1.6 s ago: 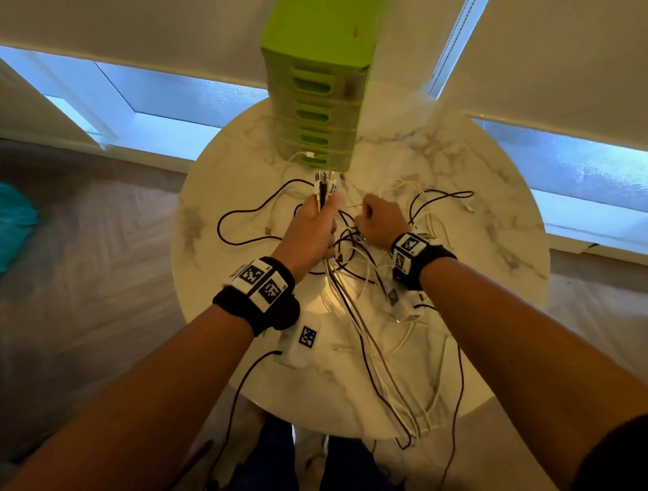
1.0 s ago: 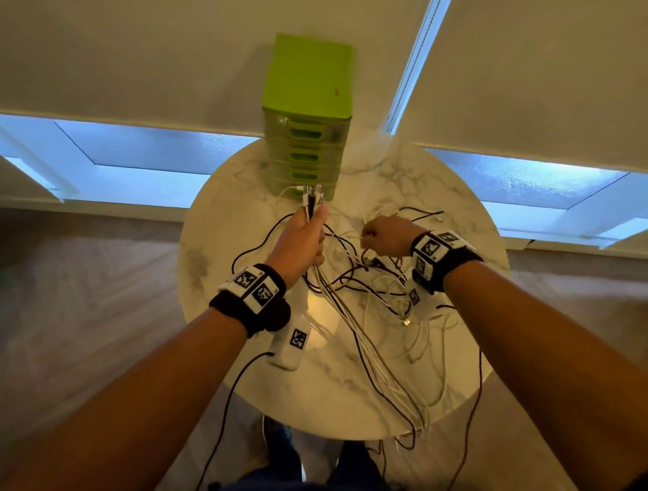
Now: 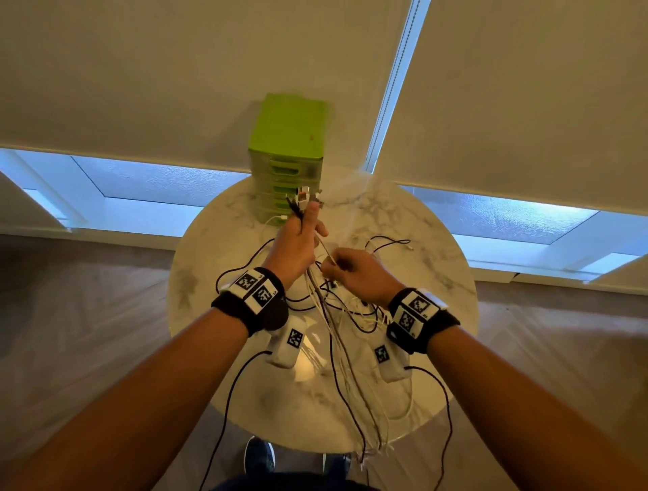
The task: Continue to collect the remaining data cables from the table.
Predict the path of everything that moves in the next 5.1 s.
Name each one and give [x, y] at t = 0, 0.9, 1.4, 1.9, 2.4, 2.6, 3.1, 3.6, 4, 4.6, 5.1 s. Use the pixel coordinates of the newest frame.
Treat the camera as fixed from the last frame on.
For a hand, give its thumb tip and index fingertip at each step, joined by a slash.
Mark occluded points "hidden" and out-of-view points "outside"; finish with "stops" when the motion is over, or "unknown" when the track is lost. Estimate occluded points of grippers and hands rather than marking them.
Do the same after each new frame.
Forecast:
bundle of data cables: [318, 298] [308, 294] [314, 288] [304, 283] [318, 302] [312, 296] [299, 295] [354, 335] [394, 391] [403, 370] [389, 349]
white data cable: [328, 253] [340, 228] [347, 252] [349, 261] [358, 241] [361, 254] [396, 220] [439, 336] [460, 391] [438, 352] [442, 387]
left hand: [312, 201]/[323, 233] [336, 200]/[331, 214] [309, 184]/[321, 198] [317, 189]/[317, 195] [349, 223]/[346, 230] [332, 203]/[331, 211] [321, 193]/[322, 202] [413, 250]/[404, 270] [478, 335]/[464, 350] [471, 287]/[467, 304] [436, 253]/[436, 272]
right hand: [324, 263]/[328, 272] [346, 220]/[344, 235] [359, 280]/[362, 284] [362, 237]/[364, 244] [353, 244]/[356, 249] [364, 293]/[364, 294] [360, 242]/[352, 243] [426, 378]/[428, 384] [465, 359]/[470, 338] [430, 396]/[427, 349] [442, 397]/[440, 393]

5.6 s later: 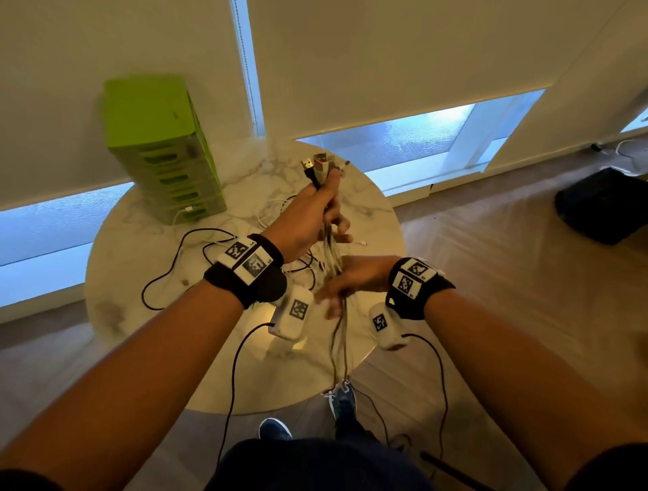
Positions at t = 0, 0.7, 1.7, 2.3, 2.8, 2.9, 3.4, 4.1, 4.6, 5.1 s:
bundle of data cables: [334, 268] [279, 277] [303, 281] [291, 281] [273, 280] [267, 280] [246, 278] [251, 271] [241, 265] [233, 277]
black data cable: [290, 205] [290, 205] [292, 204] [289, 190] [268, 212] [261, 208] [250, 198] [243, 230] [265, 238] [220, 198]
left hand: [337, 172]/[333, 204] [260, 182]/[261, 186] [274, 205]/[276, 202] [270, 212]/[270, 215] [275, 212]/[255, 199] [267, 206]/[253, 202] [216, 180]/[207, 200] [200, 176]/[216, 201] [175, 168]/[200, 196] [195, 180]/[208, 201]
right hand: [317, 297]/[327, 304] [291, 279]/[285, 281] [310, 232]/[309, 232] [294, 209]/[284, 210] [271, 201]/[257, 206] [268, 201]/[252, 202] [257, 204]/[261, 221] [244, 225]/[251, 245] [276, 248]/[284, 259] [226, 195]/[233, 205]

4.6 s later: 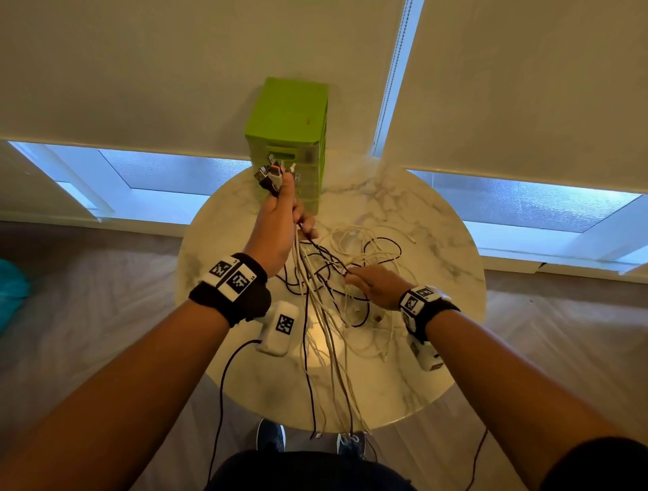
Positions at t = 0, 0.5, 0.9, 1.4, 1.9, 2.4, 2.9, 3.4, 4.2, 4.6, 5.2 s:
bundle of data cables: [307, 283] [296, 288] [307, 287] [282, 268] [293, 284] [289, 284] [261, 279] [276, 279] [321, 293] [372, 345] [385, 337]
black data cable: [339, 263] [314, 210] [328, 229] [348, 238] [357, 232] [341, 234] [348, 175] [316, 213] [411, 250] [482, 337] [487, 361]
left hand: [288, 176]/[298, 207] [300, 189]/[303, 210] [326, 201]/[313, 213] [268, 178]/[262, 177] [328, 179]/[321, 196] [316, 192]/[313, 209] [269, 175]/[280, 188] [307, 183]/[309, 193] [376, 196]/[372, 211] [452, 288]/[446, 294] [458, 274]/[455, 271]
right hand: [346, 274]/[349, 286] [321, 212]/[323, 221] [327, 234]/[326, 249] [377, 259]/[378, 267] [343, 217]/[341, 220] [350, 258]/[349, 261] [358, 209]/[360, 217] [321, 224]/[314, 224] [422, 295]/[420, 302] [438, 360]/[456, 326] [513, 397]/[502, 387]

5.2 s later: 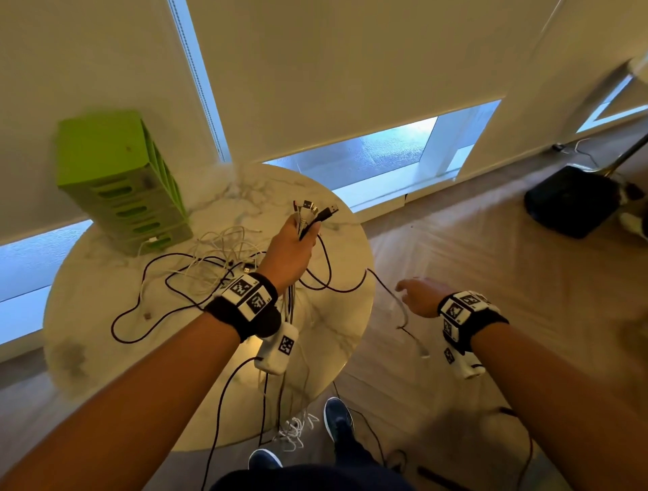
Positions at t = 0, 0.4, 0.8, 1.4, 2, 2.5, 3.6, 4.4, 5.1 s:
bundle of data cables: [289, 302] [294, 298] [275, 293] [294, 265] [206, 299] [218, 298] [234, 307] [207, 329] [207, 317]
black data cable: [364, 273] [334, 287] [344, 267] [319, 319] [284, 393] [288, 313] [293, 316] [266, 333] [274, 333]
white data cable: hidden hidden hidden hidden hidden hidden [293, 263] [270, 291] [205, 263]
left hand: [315, 221]/[315, 220] [315, 214]/[315, 224] [274, 201]/[280, 215] [265, 191]/[262, 223] [183, 210]/[176, 218] [196, 219]/[188, 227] [208, 238]/[202, 247] [187, 258]/[181, 265] [182, 240]/[188, 253]
right hand: [404, 293]/[397, 291] [320, 294]/[324, 271] [383, 283]/[384, 290] [284, 292]/[306, 291] [217, 357]/[209, 328] [277, 278]/[277, 280] [273, 263]/[276, 265] [277, 292]/[271, 289] [208, 262]/[211, 267]

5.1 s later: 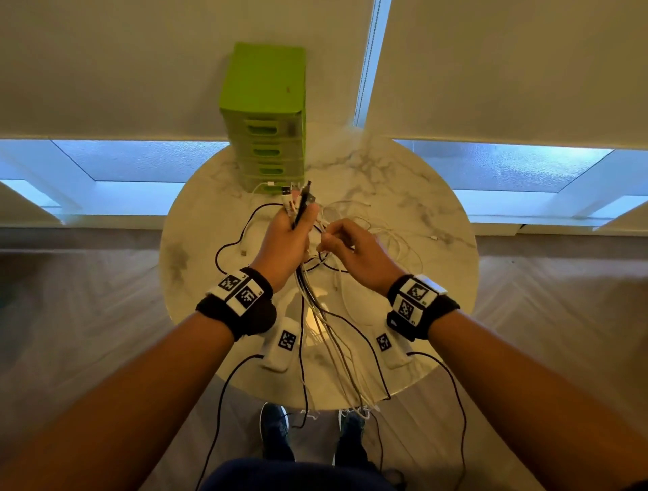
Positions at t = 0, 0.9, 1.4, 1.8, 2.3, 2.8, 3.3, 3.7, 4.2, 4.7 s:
bundle of data cables: [307, 291] [296, 269] [288, 271] [296, 276] [268, 269] [291, 290] [279, 273] [263, 275] [286, 282] [351, 306]
black data cable: [364, 337] [348, 326] [333, 328] [334, 337] [315, 334] [321, 350] [313, 341] [307, 336] [311, 346] hidden
white data cable: [322, 235] [328, 243] [323, 209] [314, 237] [329, 183] [321, 231] [332, 242] [337, 238] [333, 216] [412, 293]
left hand: [313, 205]/[312, 220] [290, 166]/[297, 185] [306, 171]/[307, 182] [311, 194]/[307, 208] [247, 167]/[251, 176] [321, 195]/[315, 214] [283, 158]/[286, 180] [272, 164]/[272, 187] [328, 193]/[331, 203] [417, 224]/[397, 244]
right hand: [326, 236]/[325, 241] [347, 264]/[344, 270] [337, 211]/[329, 218] [327, 216]/[324, 233] [371, 217]/[363, 215] [321, 235]/[329, 243] [355, 275]/[358, 279] [359, 215]/[353, 211] [338, 209]/[339, 213] [434, 289]/[432, 302]

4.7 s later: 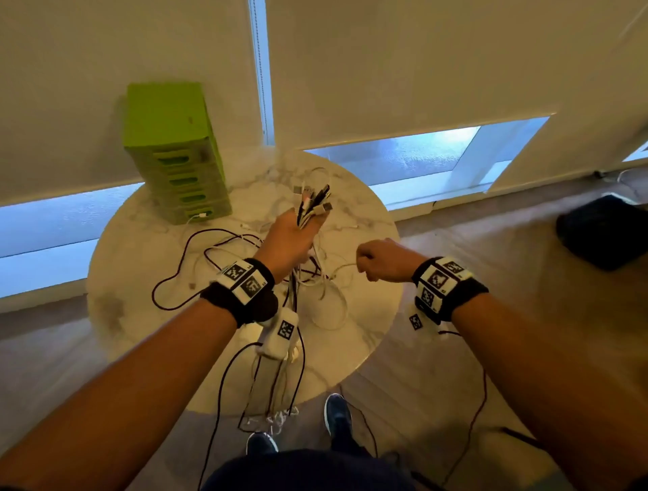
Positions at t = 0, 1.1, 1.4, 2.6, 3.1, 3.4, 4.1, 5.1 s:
bundle of data cables: [293, 292] [319, 309] [312, 306] [291, 257] [254, 278] [243, 287] [256, 294] [244, 273]
white data cable: [342, 267] [389, 266] [390, 242] hidden hidden hidden hidden hidden
thin white data cable: hidden hidden hidden [300, 248] [300, 248] [300, 248] [274, 232] [210, 180]
left hand: [328, 206]/[318, 229] [359, 238]/[363, 244] [347, 233]/[349, 245] [236, 164]/[235, 191] [194, 168]/[200, 180] [193, 195]/[196, 204] [212, 224]/[217, 232] [227, 198]/[229, 208]
right hand: [360, 260]/[362, 271] [380, 267]/[390, 229] [383, 230]/[378, 237] [307, 301]/[322, 305] [275, 319]/[283, 325] [292, 285]/[282, 290] [265, 250]/[262, 251] [241, 220]/[245, 236]

